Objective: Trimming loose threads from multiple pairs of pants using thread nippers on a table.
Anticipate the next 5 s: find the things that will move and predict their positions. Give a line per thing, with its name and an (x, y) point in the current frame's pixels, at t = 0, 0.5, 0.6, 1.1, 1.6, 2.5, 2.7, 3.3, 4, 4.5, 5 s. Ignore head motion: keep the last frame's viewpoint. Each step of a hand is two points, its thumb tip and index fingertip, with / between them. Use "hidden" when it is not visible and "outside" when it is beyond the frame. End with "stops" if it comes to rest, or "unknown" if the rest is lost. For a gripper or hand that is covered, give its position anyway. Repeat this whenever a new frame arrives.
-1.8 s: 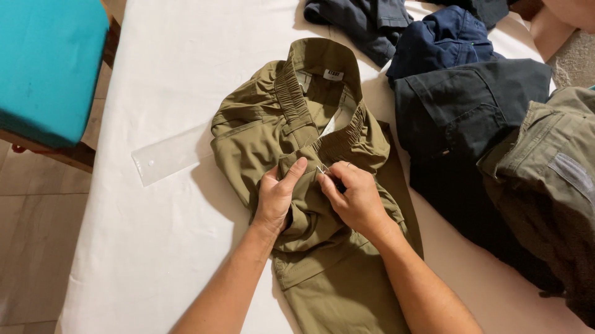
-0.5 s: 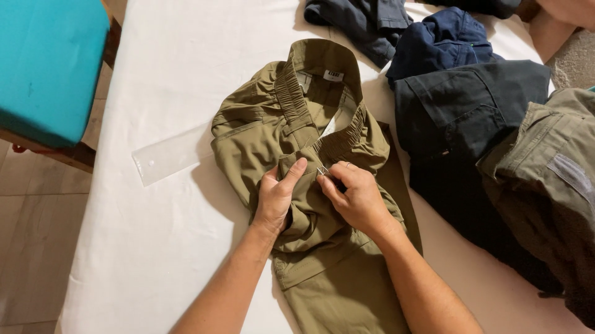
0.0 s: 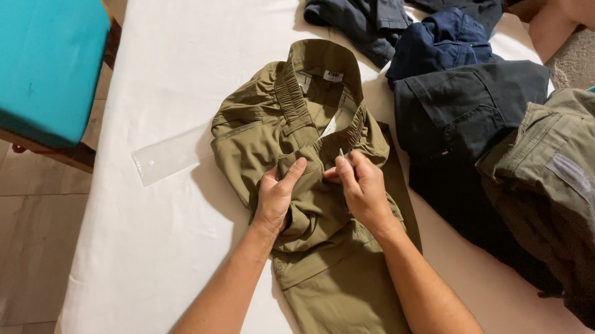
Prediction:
small metal thread nippers: (345, 157) (333, 171) (334, 172) (380, 153) (328, 168) (319, 175) stops
left hand: (311, 156)/(311, 159) (310, 159)/(310, 163) (314, 160)/(314, 163) (307, 161)/(302, 162) (319, 160)/(305, 152) (304, 155)/(299, 153) stops
right hand: (340, 159)/(338, 174) (316, 178)/(335, 176) (320, 174)/(335, 179) (358, 152)/(373, 147) (324, 169)/(324, 182) (312, 180)/(326, 188) stops

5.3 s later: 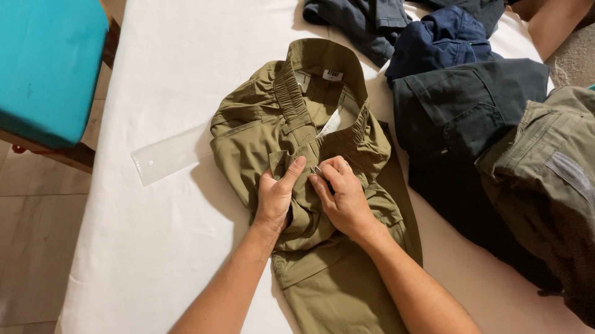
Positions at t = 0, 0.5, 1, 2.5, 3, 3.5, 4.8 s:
small metal thread nippers: (320, 173) (329, 160) (321, 172) stops
left hand: (305, 156)/(298, 151) (309, 155)/(299, 151) (304, 153)/(295, 148) (306, 155)/(298, 150) (307, 154)/(299, 149) (318, 163)/(306, 157) (312, 161)/(304, 152)
right hand: (313, 175)/(322, 186) (328, 162)/(328, 175) (317, 175)/(326, 185) (317, 174)/(328, 186) (318, 170)/(326, 183) (322, 169)/(325, 185) (318, 173)/(329, 186)

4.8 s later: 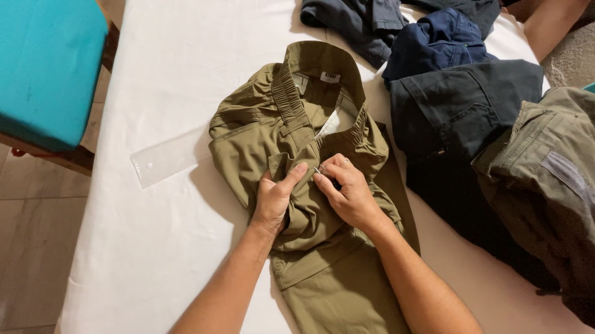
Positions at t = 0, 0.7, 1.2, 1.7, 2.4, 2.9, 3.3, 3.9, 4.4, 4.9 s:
small metal thread nippers: (321, 172) (321, 172) (319, 172) (319, 173) (325, 165) (330, 170) (329, 174) (331, 169) (351, 159) (332, 172)
left hand: (310, 161)/(302, 152) (312, 161)/(304, 152) (312, 163)/(305, 154) (313, 164)/(307, 157) (313, 162)/(307, 155) (319, 168)/(312, 164) (323, 168)/(318, 168) (322, 166)/(313, 166) (319, 165)/(313, 162) (323, 170)/(319, 169)
right hand: (316, 173)/(327, 186) (318, 171)/(328, 185) (315, 175)/(325, 187) (314, 176)/(327, 188) (322, 169)/(328, 181) (317, 181)/(336, 177) (319, 176)/(335, 181) (320, 178)/(337, 176) (337, 163)/(350, 173) (324, 174)/(339, 180)

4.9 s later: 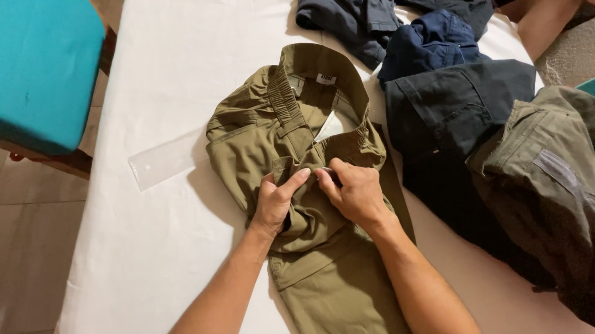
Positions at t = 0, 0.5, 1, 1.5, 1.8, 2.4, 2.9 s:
small metal thread nippers: (328, 171) (329, 168) (357, 154) (328, 169) (353, 151) (358, 146) (324, 170)
left hand: (318, 169)/(315, 168) (316, 166)/(311, 166) (314, 165)/(309, 166) (315, 165)/(311, 164) (312, 166)/(303, 158) (307, 163)/(297, 155) (306, 160)/(295, 154)
right hand: (320, 173)/(335, 179) (320, 175)/(335, 175) (340, 155)/(351, 165) (316, 173)/(330, 175) (340, 151)/(353, 159) (355, 145)/(344, 153) (319, 173)/(326, 190)

